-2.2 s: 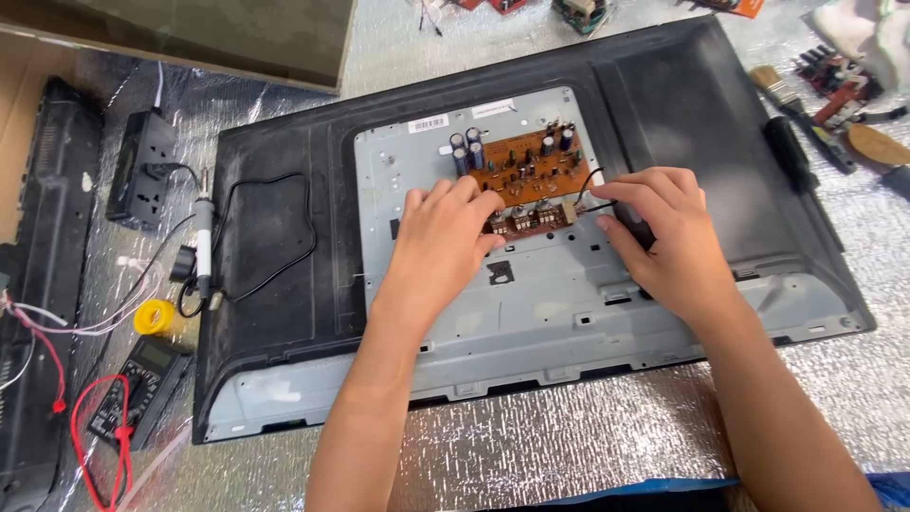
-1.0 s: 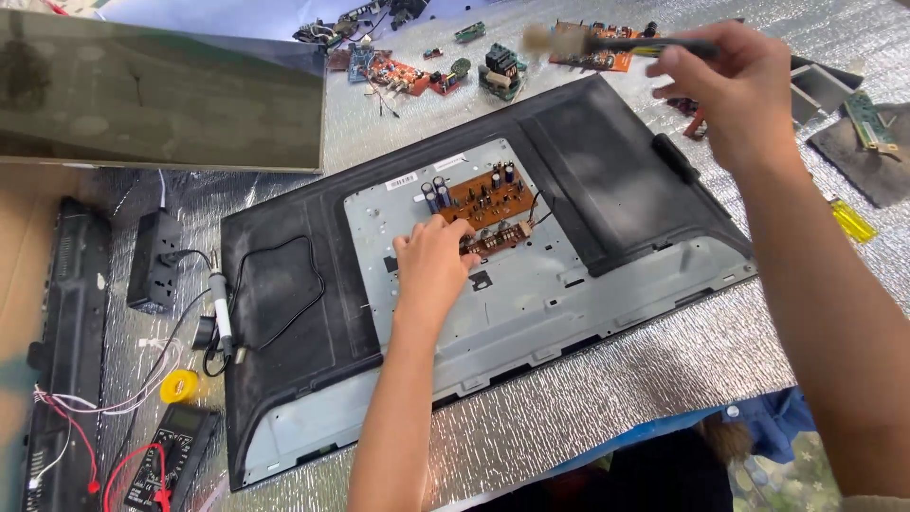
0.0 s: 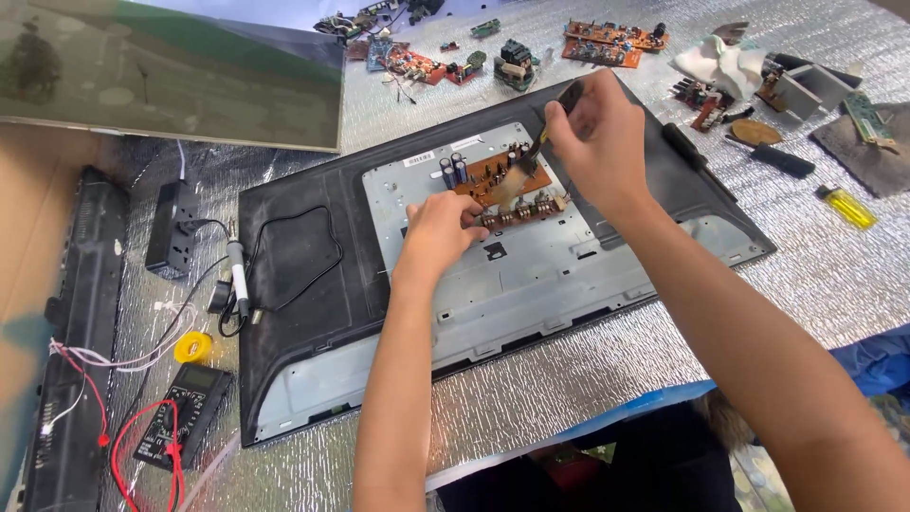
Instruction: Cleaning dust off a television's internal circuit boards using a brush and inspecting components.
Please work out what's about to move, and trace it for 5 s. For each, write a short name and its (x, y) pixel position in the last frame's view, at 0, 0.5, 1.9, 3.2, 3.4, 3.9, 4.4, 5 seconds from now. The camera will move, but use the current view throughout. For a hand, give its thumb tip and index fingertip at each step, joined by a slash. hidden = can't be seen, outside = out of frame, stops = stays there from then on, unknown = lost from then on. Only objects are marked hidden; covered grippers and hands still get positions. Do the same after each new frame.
paintbrush with black handle: (542, 138) (586, 164) (633, 150) (601, 155) (593, 163) (572, 169) (578, 165) (565, 177)
left hand: (485, 236)/(481, 216) (510, 232)/(501, 216) stops
right hand: (552, 105)/(581, 114) (600, 136)/(609, 129) (672, 125)/(669, 130) (623, 136)/(616, 139) (608, 136)/(602, 143) (584, 147)/(577, 154) (593, 147)/(589, 152) (578, 163)/(577, 165)

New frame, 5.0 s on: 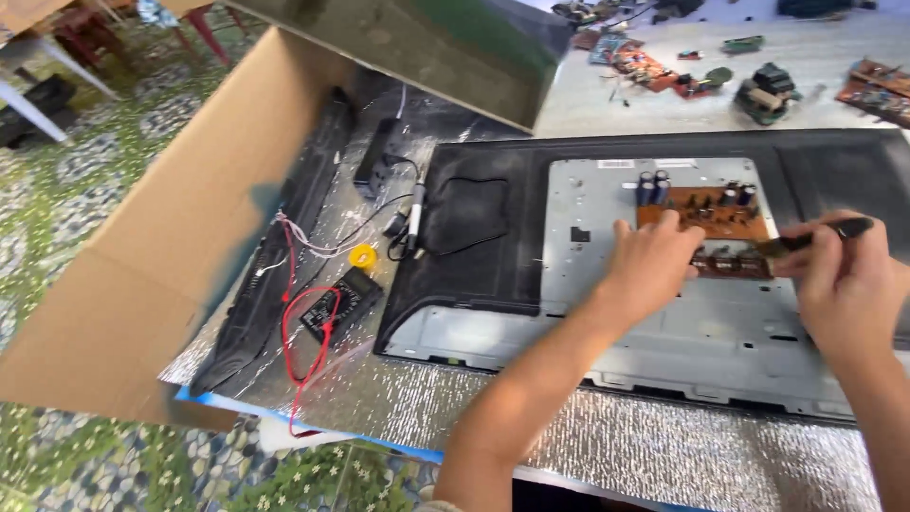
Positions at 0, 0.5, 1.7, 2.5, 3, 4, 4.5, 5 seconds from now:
paintbrush with black handle: (805, 239) (812, 244) (851, 222) (819, 222) (830, 218) (853, 211) stops
right hand: (827, 229)/(822, 230) (818, 245)/(809, 218) (799, 248)/(801, 238) (790, 252)/(794, 254) (783, 251)/(793, 242) (791, 245)/(800, 244) (788, 243)/(796, 242) (791, 237)/(799, 235)

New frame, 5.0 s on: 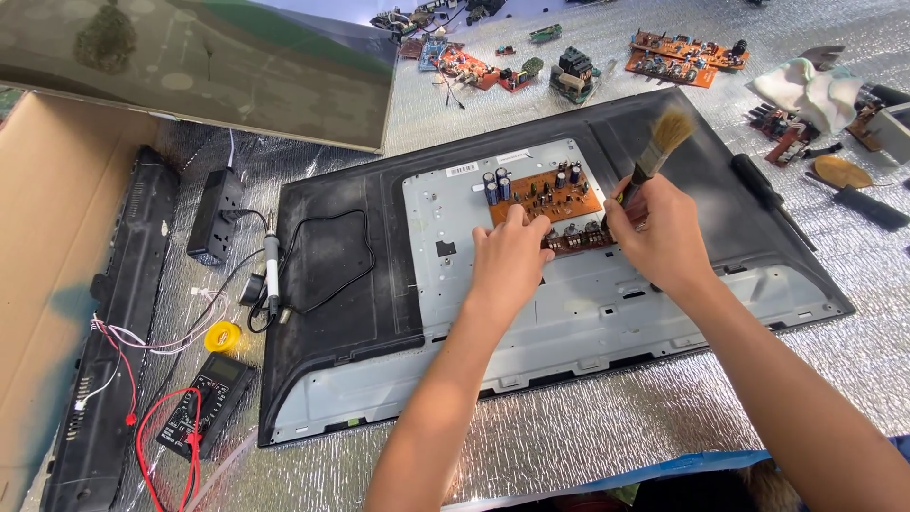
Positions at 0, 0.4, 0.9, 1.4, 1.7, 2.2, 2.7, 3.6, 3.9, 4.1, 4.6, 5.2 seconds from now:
paintbrush with black handle: (644, 171) (644, 171) (643, 175) (653, 174) (640, 179) (665, 170) (669, 173) (648, 194) (650, 191) (646, 186) (648, 187) (660, 190)
right hand: (611, 206)/(616, 202) (612, 208)/(618, 204) (611, 209)/(616, 206) (619, 205)/(621, 196) (610, 207)/(612, 201) (630, 198)/(630, 195) (632, 202)/(636, 201) (618, 217)/(620, 216) (619, 210)/(619, 212) (618, 213)/(619, 216) (618, 212)/(621, 215) (624, 208)/(625, 207)

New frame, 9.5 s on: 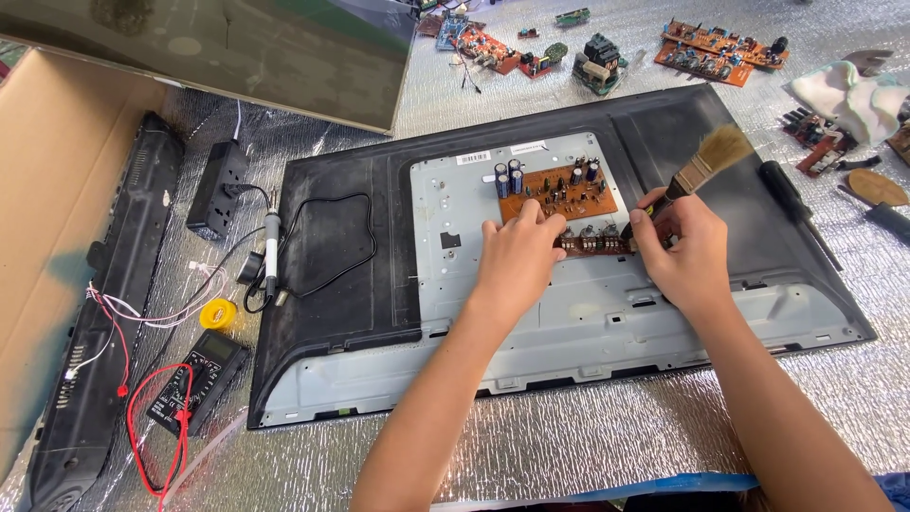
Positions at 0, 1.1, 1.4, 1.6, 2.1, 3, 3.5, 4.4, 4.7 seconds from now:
paintbrush with black handle: (682, 185) (675, 190) (686, 193) (676, 191) (663, 200) (756, 168) (649, 180) (642, 190) (642, 190)
narrow brown circuit board with potentiometers: (594, 243) (593, 242) (595, 243) (593, 242) (594, 242) (577, 245) (531, 242) (544, 236) (545, 236)
left hand: (556, 256)/(558, 237) (556, 255)/(558, 237) (557, 256)/(558, 238) (556, 256)/(558, 236) (556, 256)/(558, 236) (546, 262)/(537, 234) (498, 264)/(495, 239) (544, 261)/(529, 225) (546, 262)/(530, 227)
right hand: (643, 213)/(644, 210) (638, 214)/(641, 211) (645, 214)/(645, 211) (638, 216)/(640, 214) (634, 221)/(635, 217) (701, 193)/(703, 177) (639, 206)/(657, 183) (612, 241)/(613, 240) (610, 244)/(611, 243)

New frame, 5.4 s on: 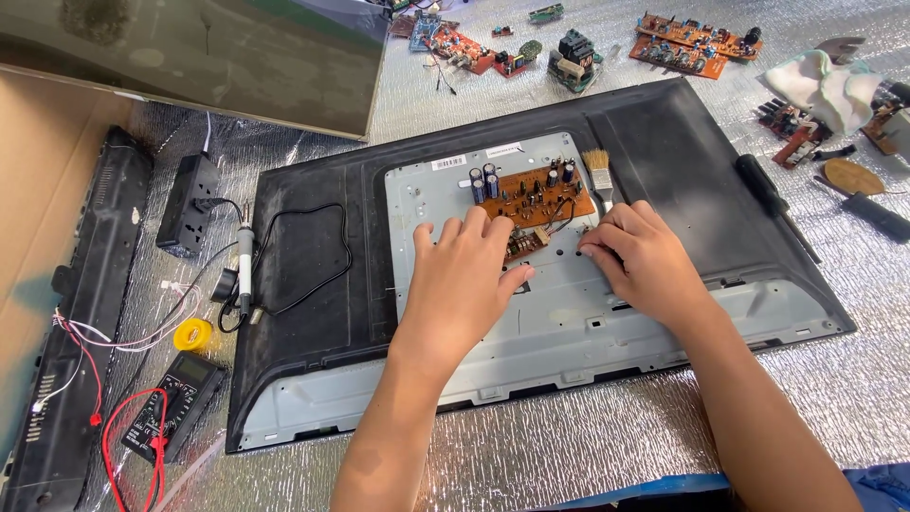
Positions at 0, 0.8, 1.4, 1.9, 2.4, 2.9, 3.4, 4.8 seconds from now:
narrow brown circuit board with potentiometers: (520, 245) (517, 248) (536, 247) (528, 248) (524, 243) (542, 226) (542, 239) (546, 240)
left hand: (522, 272)/(504, 236) (485, 278)/(488, 235) (498, 265)/(514, 223) (491, 262)/(508, 218) (487, 258)/(505, 207) (506, 243)/(521, 197) (508, 256)/(521, 213) (513, 264)/(522, 229)
right hand: (585, 245)/(588, 248) (657, 208)/(644, 250) (655, 207)/(647, 204) (656, 208)/(649, 203) (653, 208)/(645, 204) (652, 207)/(647, 203) (651, 207)/(644, 204) (597, 234)/(586, 223)

